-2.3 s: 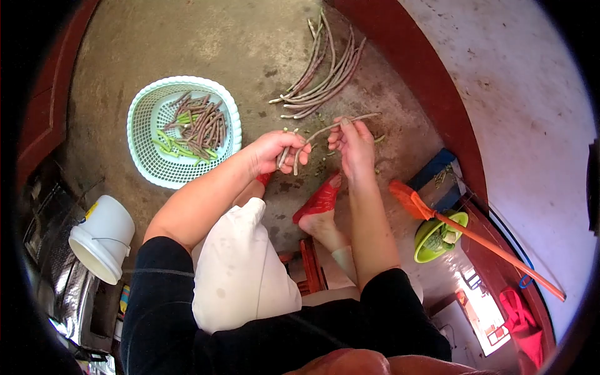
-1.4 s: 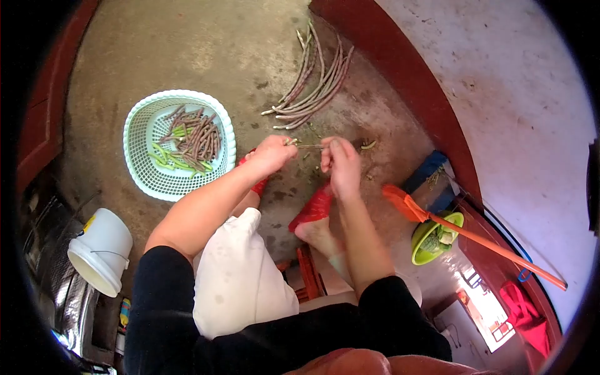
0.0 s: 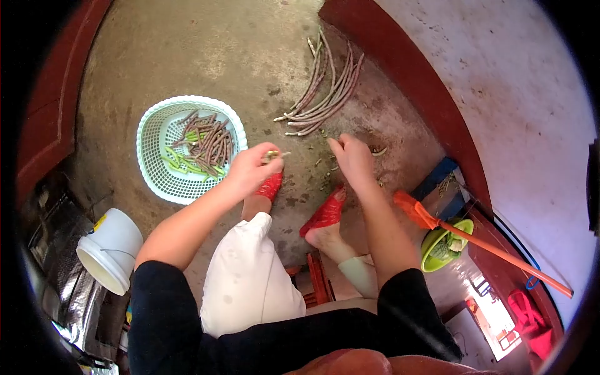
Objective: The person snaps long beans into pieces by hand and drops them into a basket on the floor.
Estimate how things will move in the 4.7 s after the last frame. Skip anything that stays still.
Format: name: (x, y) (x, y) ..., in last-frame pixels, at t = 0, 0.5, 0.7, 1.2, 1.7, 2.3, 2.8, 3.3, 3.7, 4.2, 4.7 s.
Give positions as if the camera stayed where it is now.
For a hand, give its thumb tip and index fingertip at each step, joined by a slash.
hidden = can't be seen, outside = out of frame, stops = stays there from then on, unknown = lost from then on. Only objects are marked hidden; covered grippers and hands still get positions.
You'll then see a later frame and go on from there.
long bean: (349, 97) (347, 114) (356, 128) (366, 149) (345, 148) (343, 159) (323, 165) hidden hidden hidden hidden
long bean: hidden hidden hidden hidden hidden hidden hidden hidden (332, 86) (346, 120) (371, 144)
left hand: (280, 161)/(278, 156) (274, 153)/(277, 135) (319, 160)/(321, 152) (287, 129)/(288, 134) (307, 158)/(304, 159) (324, 173)/(321, 177) (321, 169)/(319, 171) (291, 137)/(293, 140) (298, 139)/(299, 131) (318, 146)/(318, 146) (308, 147)/(306, 153)
right hand: (333, 145)/(342, 145) (334, 123)/(336, 122) (338, 144)/(340, 138) (339, 149)/(332, 147) (359, 144)/(353, 143) (357, 151)/(351, 148) (328, 165)/(325, 165) (338, 163)/(342, 166) (334, 160)/(337, 158) (340, 135)/(337, 134) (351, 149)/(341, 150)

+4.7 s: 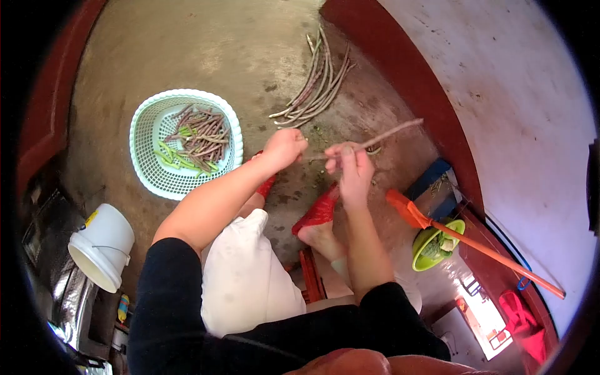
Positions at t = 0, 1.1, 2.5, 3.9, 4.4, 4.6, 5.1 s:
long bean: (368, 143) (340, 149) (325, 161) (318, 164) (309, 148) (302, 139) hidden
left hand: (304, 144)/(301, 151) (321, 162)/(323, 164) (318, 165)/(313, 169) (310, 170)/(306, 163) (315, 154)/(318, 152) (312, 145)/(313, 142) (210, 151)/(209, 132)
right hand: (348, 147)/(338, 148) (350, 144)/(343, 142) (335, 163)/(329, 160) (324, 165)/(317, 172) (322, 158)/(317, 166) (303, 170)/(299, 179) (343, 107)/(347, 108)

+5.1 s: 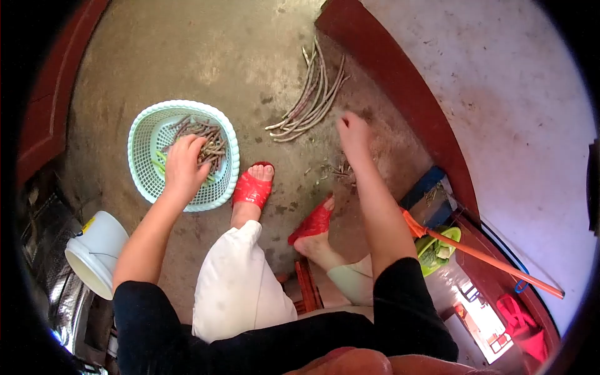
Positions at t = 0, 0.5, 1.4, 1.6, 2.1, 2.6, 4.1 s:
long bean: hidden (331, 100) (338, 147) (339, 145) (332, 136) (342, 157) (324, 165)
left hand: (207, 162)/(206, 143) (270, 163)/(270, 149) (308, 168)/(313, 170) (307, 168)/(309, 166) (303, 170)/(306, 171) (292, 162)/(295, 166) (317, 176)/(316, 176)
right hand: (338, 119)/(341, 120) (327, 103)/(332, 106) (352, 140)/(351, 137) (341, 146)/(342, 140) (354, 164)/(350, 162) (351, 151)/(347, 152) (329, 167)/(322, 166)

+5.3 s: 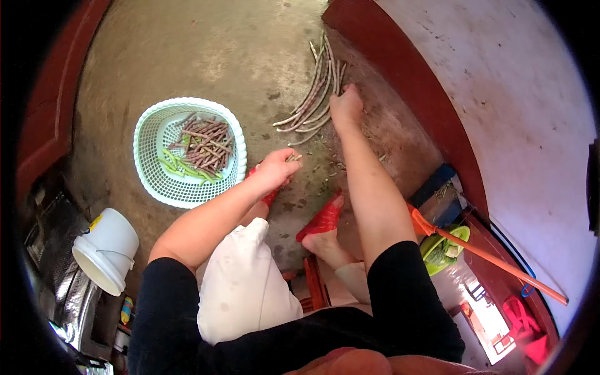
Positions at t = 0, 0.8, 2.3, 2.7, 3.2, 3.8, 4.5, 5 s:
long bean: (336, 94) (345, 137) (326, 157) (329, 160) (212, 134) hidden hidden hidden
long bean: (330, 116) (352, 161) (360, 157) (345, 164) (387, 189) (362, 175) (328, 189) (312, 171)
left hand: (301, 164)/(300, 166) (313, 158)/(315, 163) (319, 160)/(317, 164) (327, 169)/(328, 166) (239, 157)/(244, 141) (326, 190)/(324, 200) (308, 139)/(317, 145) (306, 141)/(314, 148)
right hand: (336, 94)/(345, 91) (358, 130)/(355, 129) (343, 156)/(335, 154) (336, 164)/(329, 164) (383, 166)/(381, 168) (376, 153)/(369, 154) (319, 184)/(315, 182) (310, 174)/(307, 170)

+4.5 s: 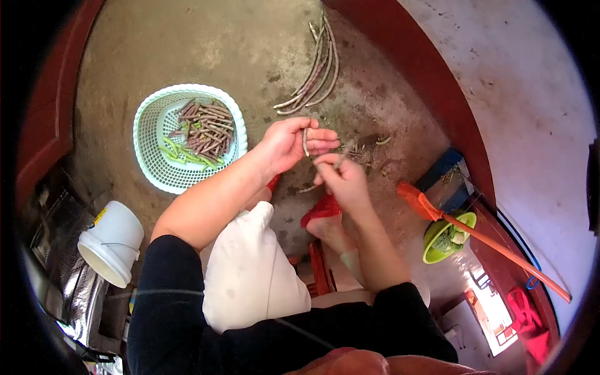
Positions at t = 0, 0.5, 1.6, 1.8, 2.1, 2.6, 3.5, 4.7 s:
long bean: (330, 171) (314, 153) (351, 160) (355, 161) (345, 157) (333, 160) (314, 150) (307, 121)
long bean: (336, 73) (336, 73) (336, 73) (336, 73) (336, 73) (336, 73) (336, 73) (313, 88)
left hand: (308, 120)/(318, 126) (307, 123)/(316, 129) (326, 173)/(325, 178) (311, 151)/(309, 157) (333, 165)/(332, 169) (334, 156)/(331, 160) (319, 162)/(319, 159) (324, 126)/(330, 121)
right hand: (321, 166)/(318, 165) (312, 156)/(308, 152) (371, 150)/(363, 151) (371, 153)/(361, 153) (357, 150)/(348, 148) (339, 157)/(332, 158) (334, 100)/(340, 101) (345, 142)/(339, 145)

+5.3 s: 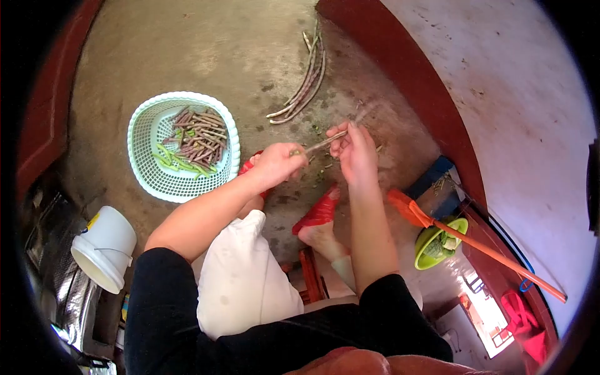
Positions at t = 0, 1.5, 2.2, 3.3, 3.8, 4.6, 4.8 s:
long bean: (330, 140) (318, 158) (279, 132) hidden hidden hidden hidden
bunch of long beans: (311, 82) (311, 82) (311, 82) (331, 97) (467, 369) outside (450, 367)
left hand: (304, 159)/(305, 165) (306, 148)/(305, 152) (291, 134)/(292, 138) (257, 155)/(256, 145) (380, 335)/(387, 318) (411, 346)/(397, 332) (404, 304)/(410, 292)
right hand: (351, 125)/(338, 129) (333, 149)/(327, 148) (324, 157)/(328, 155) (328, 91)/(330, 92) (455, 319)/(457, 303) (453, 364)/(452, 358) (467, 337)/(467, 331)

